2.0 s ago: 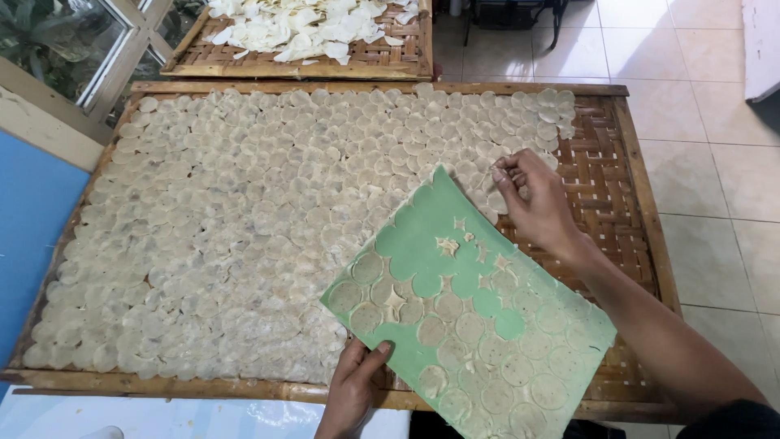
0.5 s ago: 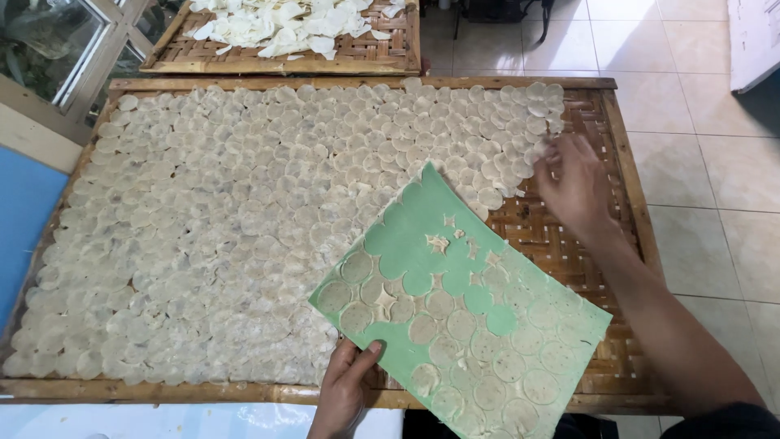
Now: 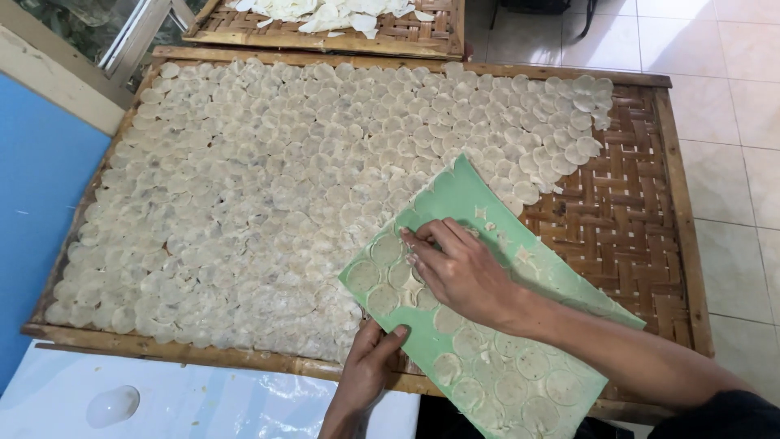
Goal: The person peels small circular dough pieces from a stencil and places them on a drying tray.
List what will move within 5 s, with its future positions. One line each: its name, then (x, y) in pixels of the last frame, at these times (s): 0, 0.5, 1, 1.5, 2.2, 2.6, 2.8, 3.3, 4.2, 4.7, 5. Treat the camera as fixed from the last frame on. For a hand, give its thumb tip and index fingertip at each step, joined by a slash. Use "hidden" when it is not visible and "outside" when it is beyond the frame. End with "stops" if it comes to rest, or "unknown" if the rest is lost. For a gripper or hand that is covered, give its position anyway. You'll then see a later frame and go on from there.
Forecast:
round dough piece: (386, 249) (386, 249) (386, 249) (386, 249) (386, 254) (396, 250) (438, 240) (580, 157) (590, 138) stops
right hand: (413, 262)/(403, 233) (426, 251)/(435, 233) (438, 238)/(444, 220) (414, 260)/(392, 234) (401, 261)/(404, 244) (406, 262)/(405, 250) (452, 241)/(447, 230) (592, 161)/(593, 154) (459, 254)/(449, 243) (424, 311)/(415, 297) (441, 280)/(436, 268)

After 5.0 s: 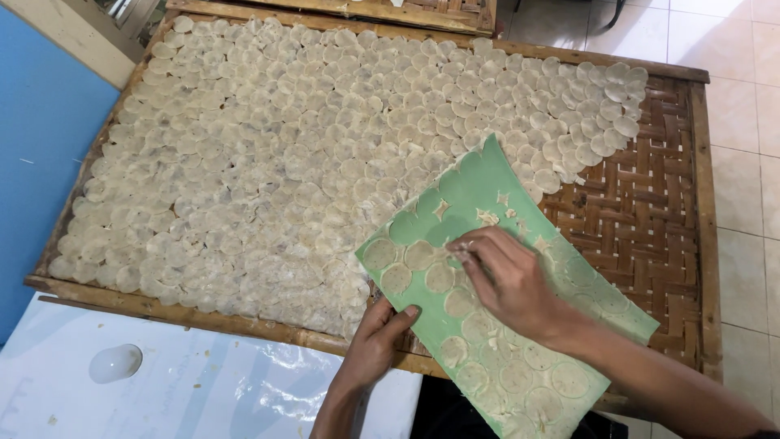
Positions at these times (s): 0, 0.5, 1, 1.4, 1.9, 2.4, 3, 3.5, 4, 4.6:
green stencil sheet: (500, 290) (501, 290) (500, 292) (498, 289) (491, 281) (485, 277) (491, 278) (494, 284) stops
round dough piece: (418, 255) (418, 255) (419, 260) (443, 246) (601, 154) (641, 91) (657, 80) (650, 84) stops
round dough piece: (380, 254) (380, 254) (380, 254) (380, 254) (380, 254) (380, 254) (380, 254) (380, 254) (370, 256) (394, 273)
left hand: (413, 309)/(424, 289) (414, 311)/(424, 290) (413, 311)/(421, 291) (412, 308)/(420, 284) (405, 302)/(414, 286) (399, 297)/(407, 282) (402, 298)/(410, 283) (410, 303)/(420, 285) stops
right hand: (458, 262)/(455, 250) (503, 242)/(486, 224) (435, 264)/(434, 249) (462, 250)/(463, 240) (613, 153)/(618, 148) (655, 85)/(661, 86) (660, 92)/(676, 74) (415, 253)/(399, 228) (398, 262)/(374, 239) (414, 268)/(413, 259)

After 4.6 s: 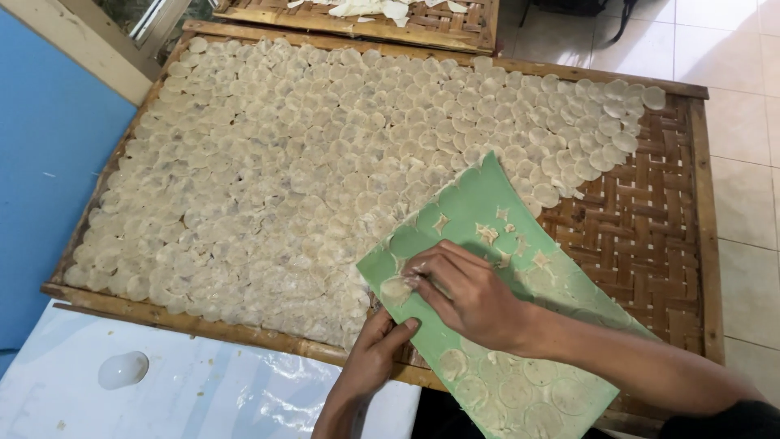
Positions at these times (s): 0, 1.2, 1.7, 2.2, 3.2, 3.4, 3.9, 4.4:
round dough piece: (397, 288) (647, 116) stops
round dough piece: (441, 288) (441, 288) (441, 288) (442, 296) (637, 146) (645, 129) (642, 131) (637, 133)
right hand: (417, 283)/(416, 274) (661, 118)/(663, 112) (471, 271)/(458, 258) (455, 299)/(452, 284) (651, 140)/(657, 141) (659, 122)/(665, 124) (620, 141)/(639, 119) (432, 297)/(397, 277)

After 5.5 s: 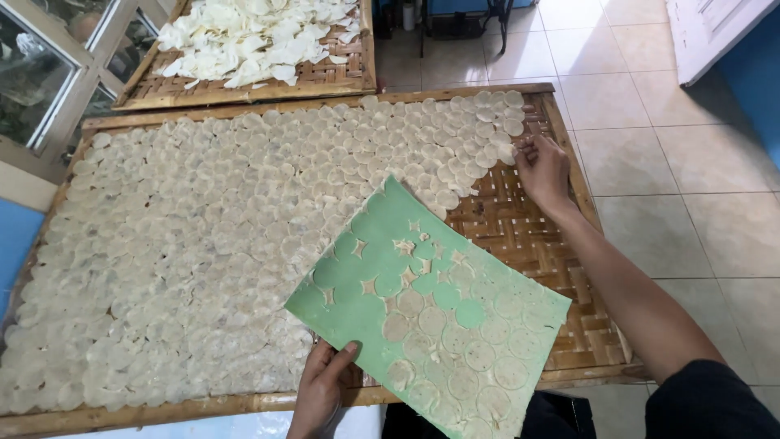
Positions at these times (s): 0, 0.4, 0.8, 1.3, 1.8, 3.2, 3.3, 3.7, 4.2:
round dough piece: (506, 152) (512, 145) (519, 144) stops
round dough piece: hidden hidden (454, 268) (454, 268) (454, 268) (460, 252) (462, 253) (462, 252) (463, 258)
right hand: (516, 151)/(522, 148) (522, 142)/(525, 139) (525, 149)/(528, 138) (505, 235)/(499, 224) (466, 269)/(460, 254) (467, 271)/(465, 255) stops

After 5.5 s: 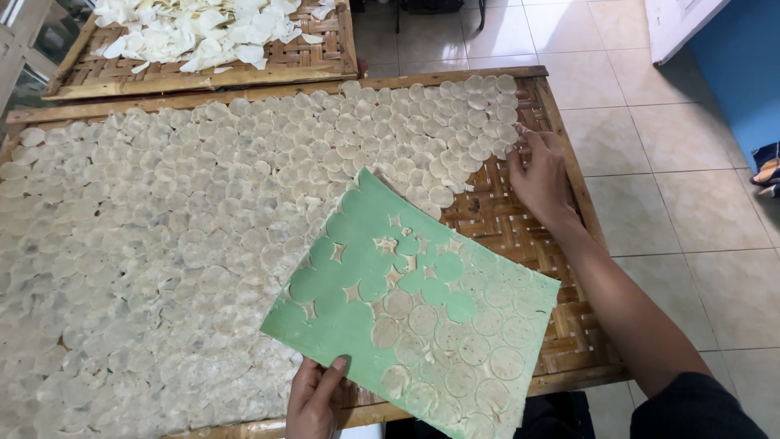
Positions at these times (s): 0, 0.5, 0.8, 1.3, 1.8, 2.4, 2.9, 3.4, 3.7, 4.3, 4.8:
green stencil sheet: (412, 307) (414, 306) (417, 311) (412, 308) (412, 309) (412, 309) (411, 308) (411, 309) (412, 308) (431, 322) (388, 271)
round dough piece: (399, 304) (399, 304) (399, 308) (400, 309) (405, 305) (412, 299) (454, 232) (487, 180) (492, 161) stops
left hand: (340, 361)/(341, 342) (344, 365)/(344, 346) (343, 366)/(347, 347) (342, 363)/(344, 345) (340, 362)/(343, 341) (342, 361)/(345, 340) (342, 360)/(345, 343) (340, 360)/(342, 337) (341, 360)/(344, 337) (364, 373)/(364, 354) (392, 366)/(370, 351)
right hand: (511, 149)/(517, 129) (426, 305)/(414, 288) (413, 315)/(408, 298) (410, 319)/(410, 307) (424, 308)/(415, 295) (430, 300)/(422, 286) (474, 232)/(465, 224) (498, 172)/(498, 167) (501, 155)/(502, 149) (472, 224)/(466, 201) (578, 236)/(578, 239)

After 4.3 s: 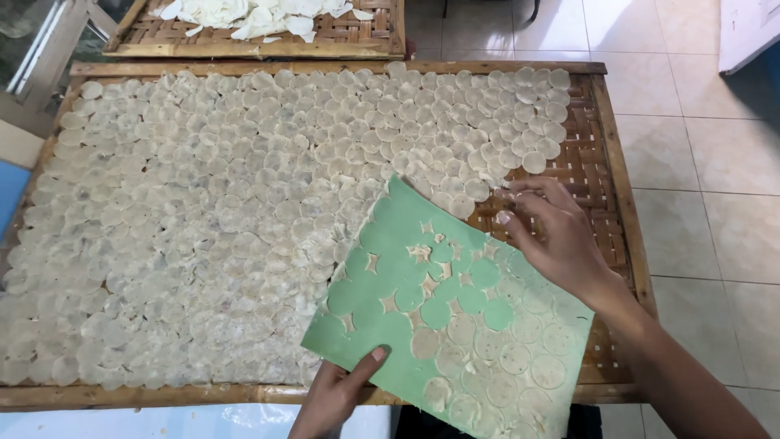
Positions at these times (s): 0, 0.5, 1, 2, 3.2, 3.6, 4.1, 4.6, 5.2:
green stencil sheet: (448, 312) (412, 256) (426, 284) (427, 298) (427, 299) (425, 293) (431, 300) (424, 299) (420, 298)
round dough piece: (425, 344) (425, 344) (425, 344) (432, 255) (520, 172) stops
round dough piece: (436, 393) (436, 393) (436, 393) (436, 393) (436, 393) (436, 393) (436, 393) (386, 268) (482, 220)
left hand: (378, 351)/(378, 334) (405, 348)/(385, 331) (465, 383)/(442, 360) (447, 388)/(428, 356) (444, 384)/(428, 356) (454, 388)/(433, 355) (463, 389)/(432, 353) stops
right hand: (505, 219)/(503, 195) (617, 242)/(616, 246) (511, 324)/(531, 271) (466, 274)/(456, 254) (528, 164)/(531, 154) (532, 190)/(537, 161) (445, 268)/(442, 244) (439, 251)/(438, 242) (509, 203)/(511, 194)

